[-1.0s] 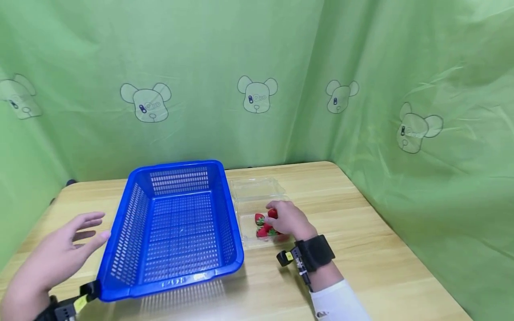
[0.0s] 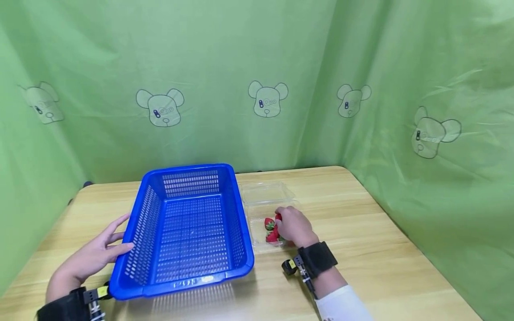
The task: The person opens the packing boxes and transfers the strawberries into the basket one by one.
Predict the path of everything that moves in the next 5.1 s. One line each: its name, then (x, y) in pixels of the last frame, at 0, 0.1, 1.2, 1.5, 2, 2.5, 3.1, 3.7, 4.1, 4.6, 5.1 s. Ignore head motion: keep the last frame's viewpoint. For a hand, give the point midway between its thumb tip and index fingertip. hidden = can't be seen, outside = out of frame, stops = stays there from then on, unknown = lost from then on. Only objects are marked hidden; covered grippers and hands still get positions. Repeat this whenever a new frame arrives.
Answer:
large round red strawberry: (279, 217) (279, 217) (279, 217) (279, 214) (279, 212) (280, 210) (280, 207) (279, 205) (279, 204) (277, 201) (274, 200)
right hand: (288, 216) (288, 216) (288, 215) (289, 212) (288, 210) (289, 207) (289, 204) (289, 203) (288, 201) stops

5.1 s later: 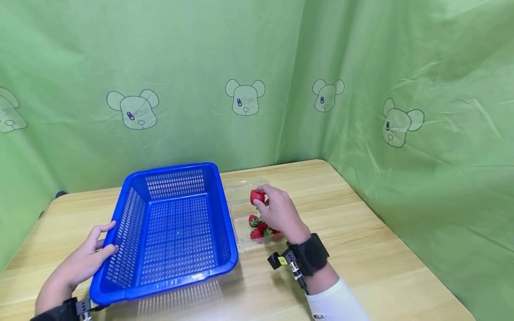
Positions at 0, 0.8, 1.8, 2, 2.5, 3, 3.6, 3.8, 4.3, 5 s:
large round red strawberry: (257, 197) (245, 198) (227, 198) (222, 200) (219, 203) (219, 207) (222, 206) (218, 218) (173, 225) (173, 225)
right hand: (267, 196) (257, 197) (243, 195) (240, 197) (235, 200) (231, 205) (231, 205) (232, 206) (236, 204) (251, 198)

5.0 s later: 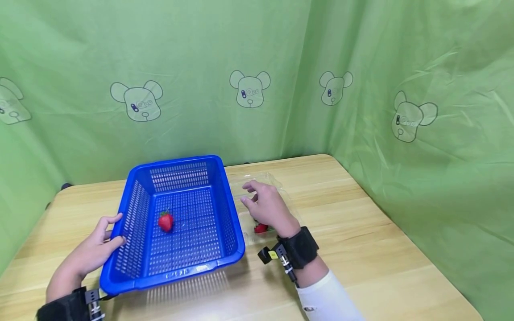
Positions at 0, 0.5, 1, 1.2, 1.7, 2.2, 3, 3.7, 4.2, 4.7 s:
pointed red strawberry: hidden (266, 223) (266, 223) (266, 223) (266, 219) (267, 219) (267, 214) (267, 207) (265, 201) (263, 199)
right hand: (254, 193) (266, 200) (272, 205) (272, 207) (273, 215) (274, 217) (275, 209) (275, 203) (273, 200) (272, 197)

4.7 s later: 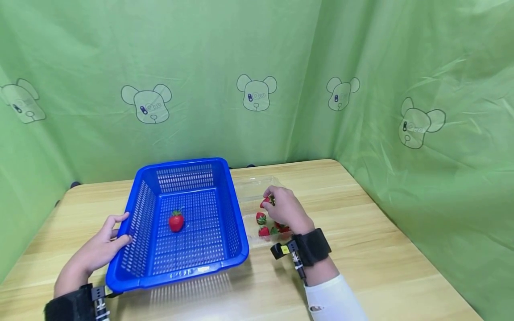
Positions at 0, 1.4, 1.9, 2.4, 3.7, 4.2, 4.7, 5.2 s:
pointed red strawberry: (267, 202) (255, 199) (250, 199) (245, 201) (235, 208) (231, 213) (228, 214) (183, 253)
right hand: (276, 200) (265, 198) (260, 199) (256, 200) (244, 208) (240, 212) (238, 213) (251, 205)

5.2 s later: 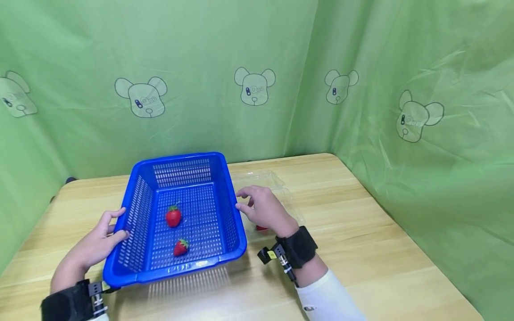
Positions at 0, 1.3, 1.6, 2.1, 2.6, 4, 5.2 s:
small red strawberry: (261, 227) (260, 226) (260, 226) (261, 227) (261, 225) (261, 212) (261, 204)
right hand: (249, 200) (265, 226) (267, 227) (269, 229) (269, 225) (263, 212) (263, 203)

